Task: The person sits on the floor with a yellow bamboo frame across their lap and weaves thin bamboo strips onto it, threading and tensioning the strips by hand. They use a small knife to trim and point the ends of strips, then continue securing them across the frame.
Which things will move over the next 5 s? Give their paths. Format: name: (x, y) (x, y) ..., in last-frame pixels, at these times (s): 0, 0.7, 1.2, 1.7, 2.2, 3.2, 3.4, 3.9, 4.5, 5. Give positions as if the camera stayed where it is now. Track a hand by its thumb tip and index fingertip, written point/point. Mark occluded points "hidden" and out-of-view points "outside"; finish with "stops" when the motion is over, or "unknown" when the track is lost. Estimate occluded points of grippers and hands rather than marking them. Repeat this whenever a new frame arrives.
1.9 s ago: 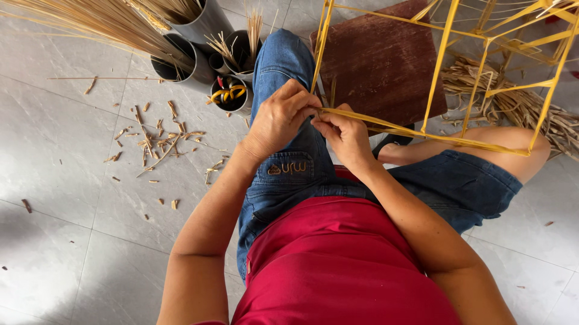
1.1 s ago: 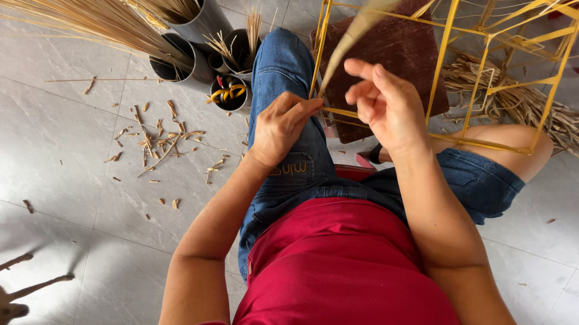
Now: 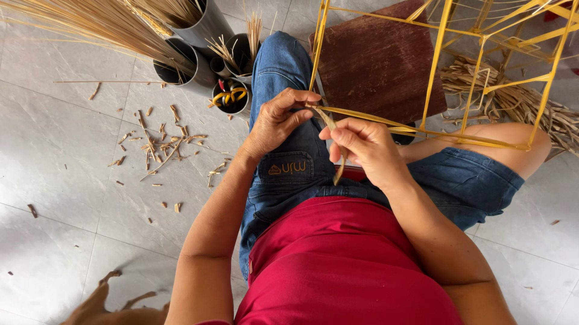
long thin pale bamboo strip: hidden hidden hidden hidden hidden (453, 81) (422, 96) (404, 99) (431, 118) (428, 122)
flat tan binding strip: (338, 140) (337, 44) (336, 39) (340, 34) (326, 74) stops
left hand: (311, 113)/(318, 97) (319, 105)/(316, 101) (231, 24)/(226, 10) outside outside (381, 120)/(382, 95) (366, 159)/(372, 158) (358, 153)/(367, 140) (357, 172)/(365, 159) (384, 179)/(393, 163)
right hand: (338, 132)/(326, 137) (320, 92)/(323, 92) (322, 87)/(325, 94) (324, 89)/(327, 94) (343, 79)/(346, 73) (470, 59)/(460, 55) (453, 63)/(442, 56) (403, 110)/(397, 95) (412, 132)/(407, 134) (431, 150)/(445, 147)

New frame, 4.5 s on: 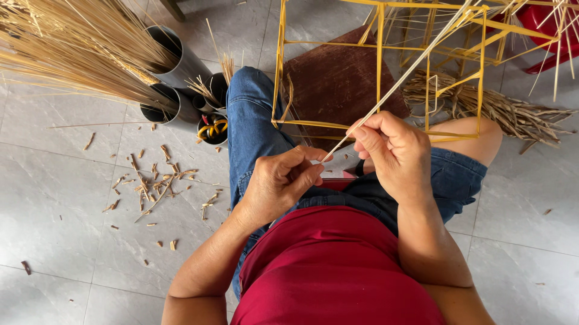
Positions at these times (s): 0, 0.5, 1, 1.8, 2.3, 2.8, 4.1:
yellow bamboo frame: (380, 63) (380, 63) (380, 63) (380, 63) (380, 63) (380, 63) (365, 61)
long thin pale bamboo strip: (371, 113) (363, 114) (364, 120) (365, 120) (373, 118) (362, 115) (208, 101)
left hand: (319, 170)/(325, 157) (337, 169)/(343, 154) (343, 187)/(349, 155) (346, 187)/(349, 161) (346, 187)/(352, 159) (337, 171)/(340, 147) (211, 119)/(214, 113)
right hand: (357, 127)/(355, 130) (369, 136)/(377, 132) (347, 151)/(357, 148) (350, 155)/(357, 154) (362, 138)/(373, 139) (347, 143)/(360, 137) (387, 69)/(384, 69)

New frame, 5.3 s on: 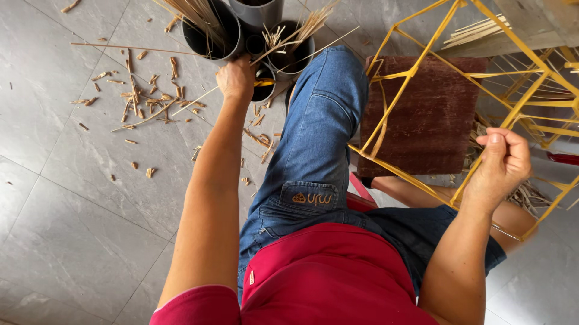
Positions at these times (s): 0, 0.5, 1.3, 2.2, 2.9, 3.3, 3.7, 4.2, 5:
yellow bamboo frame: (479, 108) (496, 127) (513, 158) stops
long thin pale bamboo strip: (237, 74) (204, 86) (393, 201) outside outside (550, 320) outside (545, 313) outside
small knife with red and black handle: (252, 70) (231, 100) (497, 230) outside outside outside outside outside outside
left hand: (253, 62)/(249, 60) (207, 99)/(199, 95) (405, 289)/(406, 247) outside/(435, 319) outside outside outside (423, 317)/(450, 309) outside
right hand: (496, 135)/(493, 132) (500, 156)/(496, 154) (510, 237)/(501, 220) outside/(457, 292) outside/(442, 309) outside/(452, 320) outside/(478, 315) outside/(444, 300) outside/(450, 313)

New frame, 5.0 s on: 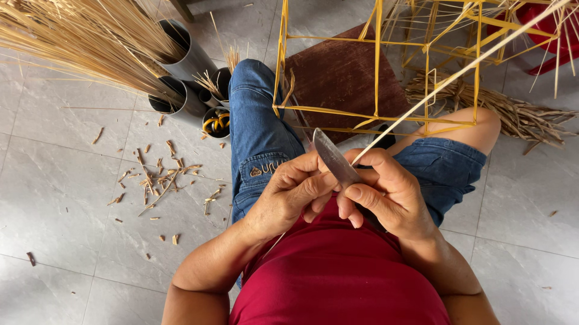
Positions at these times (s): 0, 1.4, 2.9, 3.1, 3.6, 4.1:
long thin pale bamboo strip: (403, 117) (432, 130) (421, 130) (415, 128) (384, 151) (368, 163)
small knife with red and black handle: (349, 179) (417, 145) (408, 144) (394, 147) (448, 134) (500, 136)
curled bamboo shaving: hidden (444, 203) (350, 208) (339, 212) (337, 237) (370, 242)
left hand: (329, 174)/(338, 184) (308, 184)/(309, 196) (321, 164)/(330, 176) (361, 153)/(364, 167) (331, 169)/(333, 178) (311, 179)/(313, 185)
right hand: (353, 189)/(346, 160) (412, 155)/(407, 135) (409, 151)/(409, 130) (391, 155)/(387, 140) (443, 139)/(445, 121) (498, 138)/(496, 128)

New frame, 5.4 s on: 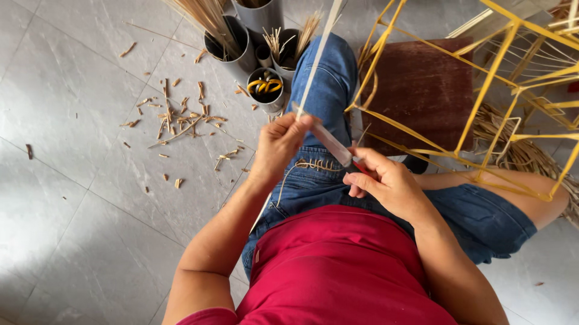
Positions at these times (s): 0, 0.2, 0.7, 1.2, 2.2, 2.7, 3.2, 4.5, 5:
long thin pale bamboo strip: (301, 108) (241, 97) (227, 117) (260, 107) (445, 175) (495, 186) (533, 106) (389, 73) (386, 78)
small knife with red and black handle: (344, 155) (322, 120) (274, 83) (234, 77) hidden hidden hidden hidden hidden
left hand: (306, 119)/(317, 122) (242, 101)/(253, 93) (228, 129)/(230, 119) (255, 125)/(262, 124) (353, 182)/(354, 144) (310, 162)/(312, 158) (229, 119)/(221, 103) (362, 97)/(361, 102) (360, 96)/(360, 100)
right hand: (350, 175)/(345, 148) (332, 147)/(328, 120) (286, 90)/(284, 92) (266, 94)/(260, 85) (522, 127)/(507, 129) outside outside (422, 33)/(416, 40) (417, 34)/(411, 42)

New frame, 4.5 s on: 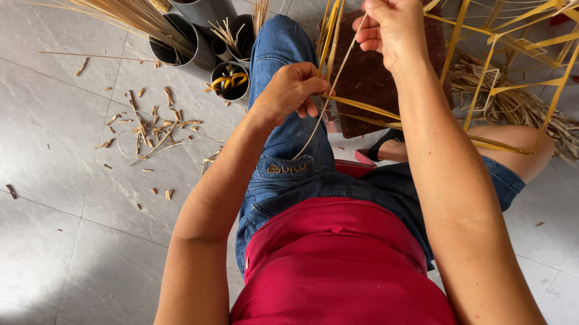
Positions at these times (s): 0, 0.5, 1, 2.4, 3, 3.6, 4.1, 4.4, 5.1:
long thin pale bamboo strip: (349, 50) (348, 56) (349, 57) (326, 94) (329, 86) (328, 95) (331, 87) (331, 85) (329, 81)
flat tan binding strip: (333, 50) (333, 50) (333, 50) (333, 50) (330, 111) (341, 118) (350, 140) (347, 139) (354, 53)
left hand: (325, 82)/(325, 87) (323, 81)/(324, 85) (323, 81)/(322, 83) (321, 83)/(317, 78) (324, 85)/(330, 90) (319, 75)/(318, 62) (335, 81)/(328, 81) (333, 77)/(326, 81) (332, 90)/(323, 81)

